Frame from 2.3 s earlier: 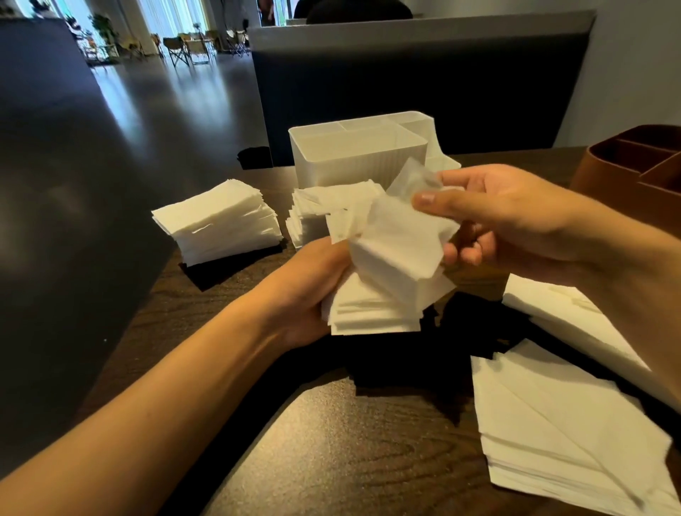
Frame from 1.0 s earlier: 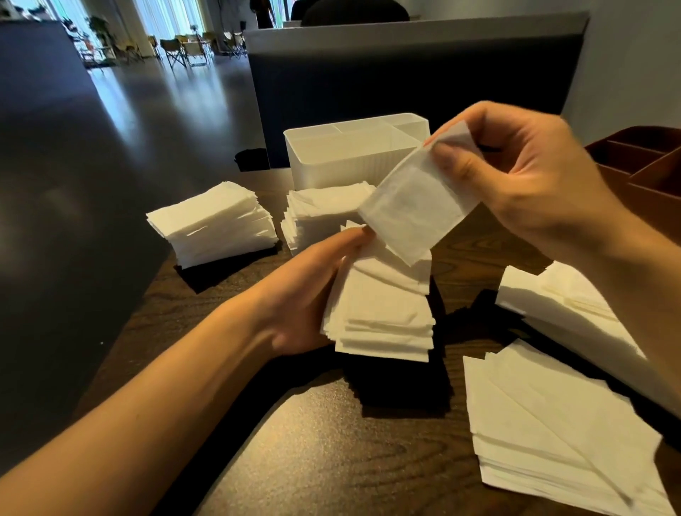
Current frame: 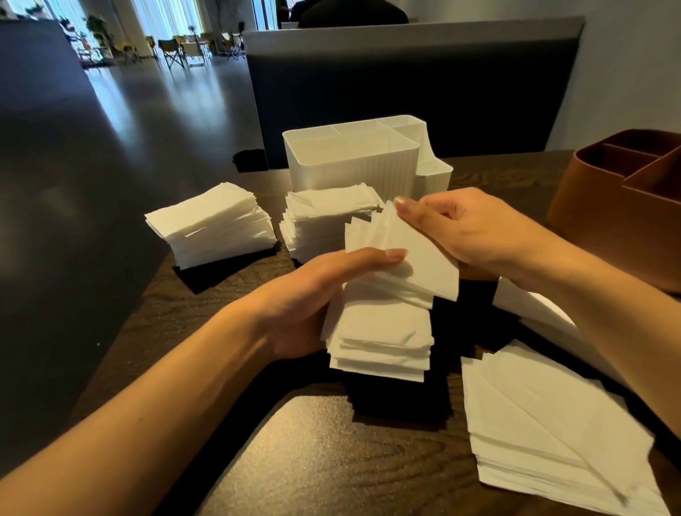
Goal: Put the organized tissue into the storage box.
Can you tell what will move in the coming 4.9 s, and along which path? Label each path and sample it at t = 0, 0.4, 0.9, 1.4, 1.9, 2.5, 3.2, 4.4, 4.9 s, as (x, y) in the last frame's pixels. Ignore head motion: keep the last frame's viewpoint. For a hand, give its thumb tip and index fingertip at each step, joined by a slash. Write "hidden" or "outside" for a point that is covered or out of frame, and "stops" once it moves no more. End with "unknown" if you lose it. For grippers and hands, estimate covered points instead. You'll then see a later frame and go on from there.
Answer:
stack of folded white tissues: (385, 303) (386, 303) (390, 284) (372, 278) (372, 276) (367, 241) (395, 250) (390, 261) (397, 258)
left hand: (400, 265)/(424, 280) (401, 289)/(419, 282) (391, 244)/(415, 264) (378, 235)/(394, 249) (376, 233)/(405, 249) (374, 259)/(360, 205) (396, 284)/(382, 171) (373, 283)/(365, 205) (364, 260)/(348, 191)
right hand: (396, 196)/(421, 246) (431, 170)/(411, 186) (395, 202)/(406, 178) (390, 258)/(395, 251) (396, 222)/(388, 246) (387, 251)/(385, 221) (407, 247)/(401, 220) (383, 272)/(379, 221) (407, 257)/(394, 221)

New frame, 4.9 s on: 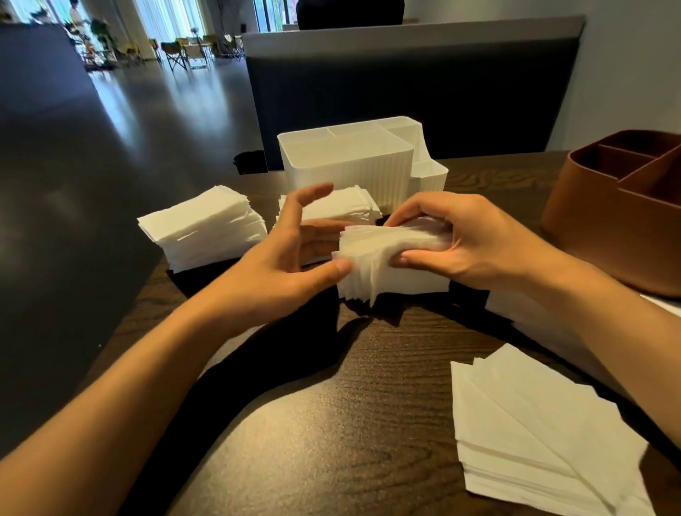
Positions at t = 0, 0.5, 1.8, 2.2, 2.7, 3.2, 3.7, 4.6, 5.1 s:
stack of folded white tissues: (388, 261) (386, 261) (400, 275) (388, 269) (381, 268) (392, 266) (381, 258) (353, 269) (348, 286)
left hand: (354, 263)/(338, 194) (344, 263)/(341, 258) (376, 268)/(375, 278) (371, 264)/(341, 249) (353, 250)/(342, 259) (381, 273)/(348, 217) (375, 278)/(369, 223) (336, 236)/(335, 247) (318, 251)/(299, 254)
right hand: (397, 260)/(386, 224) (389, 284)/(375, 224) (382, 248)/(377, 241) (375, 272)/(369, 231) (380, 268)/(371, 230) (403, 268)/(375, 230) (394, 268)/(376, 232) (372, 241)/(370, 234) (361, 249)/(388, 265)

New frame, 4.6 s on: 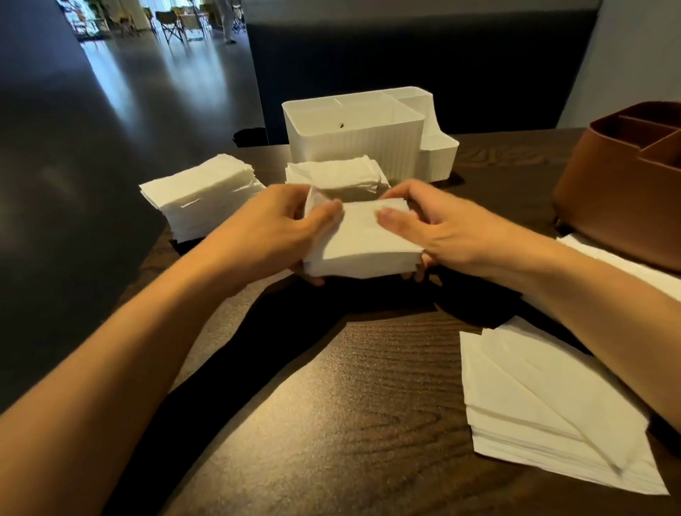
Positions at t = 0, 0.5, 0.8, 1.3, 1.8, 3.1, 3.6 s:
stack of folded white tissues: (362, 236) (357, 254) (373, 252) (333, 232) stops
pile of flat white tissues: (553, 404) (553, 404) (553, 404) (553, 404) (528, 372) (501, 365) (490, 374)
bunch of loose white tissues: (612, 271) (612, 271) (612, 271) (612, 271) (612, 271) outside (644, 324)
left hand: (345, 203)/(342, 216) (325, 221)/(306, 222) (369, 237)/(341, 243) (507, 296)/(475, 310) (545, 386)/(526, 314) (556, 335)/(495, 291) (553, 384)/(490, 344)
right hand: (381, 209)/(378, 204) (369, 218)/(396, 236) (376, 218)/(394, 237) (424, 188)/(423, 199) (494, 212)/(505, 204) (565, 264)/(583, 249) (499, 271)/(529, 221)

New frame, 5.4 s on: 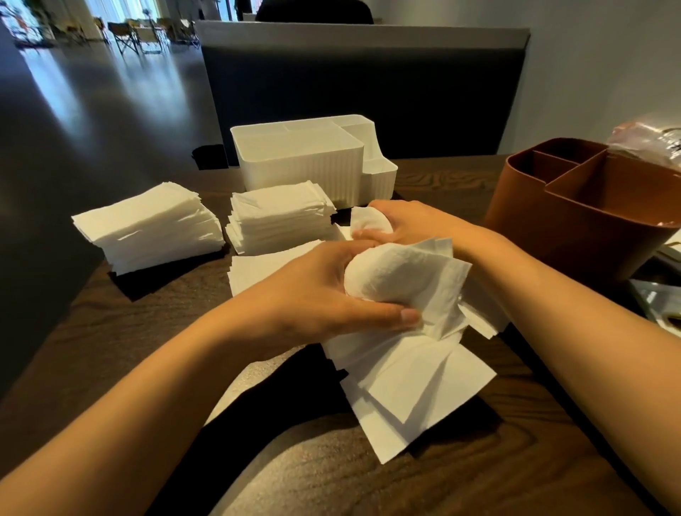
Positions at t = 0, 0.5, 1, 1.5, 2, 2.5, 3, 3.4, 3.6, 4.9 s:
pile of flat white tissues: (404, 340) (388, 372) (410, 381) (435, 392) (428, 384) (445, 401) stops
bunch of loose white tissues: (431, 261) (425, 253) (418, 276) (412, 329) (434, 265) (426, 265) (405, 263) (413, 259) (429, 279) (357, 354)
left hand: (417, 320)/(416, 276) (408, 358)/(414, 320) unknown
right hand: (353, 232)/(362, 229) (377, 215)/(383, 227) (386, 158)/(376, 207) (365, 237)/(346, 190) (400, 193)/(410, 223) (395, 186)/(389, 223) (387, 195)/(399, 234) (377, 243)/(377, 243) (393, 223)/(374, 190) (393, 308)/(382, 294)

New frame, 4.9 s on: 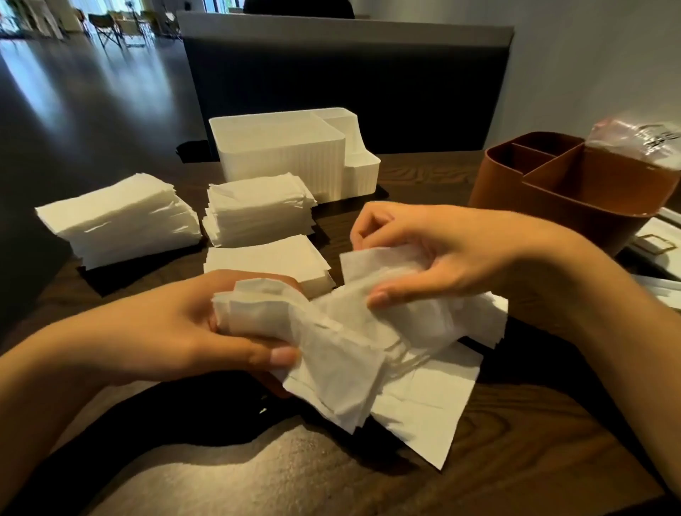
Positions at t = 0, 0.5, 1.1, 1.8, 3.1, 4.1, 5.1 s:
bunch of loose white tissues: (319, 340) (341, 308) (354, 302) (331, 295) (327, 356) (345, 366) (367, 309)
left hand: (297, 348)/(314, 322) (312, 344)/(348, 305) (344, 328)/(312, 234) (337, 325)/(339, 279) (304, 352)/(323, 335) (320, 358)/(347, 342) (360, 303)/(368, 280)
right hand: (368, 297)/(358, 284) (361, 232)/(346, 216) (378, 171)/(360, 201) (341, 345)/(330, 295) (392, 370)/(362, 276) (437, 260)/(425, 263) (356, 303)/(338, 252)

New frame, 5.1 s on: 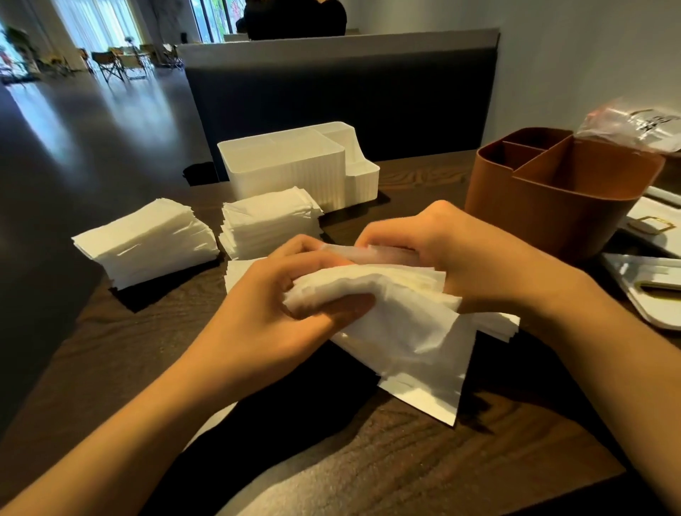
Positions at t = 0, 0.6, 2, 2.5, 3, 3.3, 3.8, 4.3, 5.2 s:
bunch of loose white tissues: (378, 303) (376, 322) (275, 392) (230, 395) (243, 398) (223, 396) (225, 401) (225, 407) (261, 428)
left hand: (370, 298)/(376, 277) (367, 321)/(361, 284) (265, 430)/(250, 367) (241, 445)/(196, 346) (225, 435)/(225, 373) (217, 466)/(148, 349) (252, 452)/(207, 334) (253, 425)/(197, 343) (275, 463)/(248, 398)
right hand: (366, 298)/(347, 255) (410, 238)/(399, 238) (299, 378)/(285, 259) (255, 324)/(244, 331) (270, 258)/(248, 242) (250, 317)/(230, 335) (269, 297)/(230, 327) (225, 376)/(246, 323) (349, 392)/(340, 291)

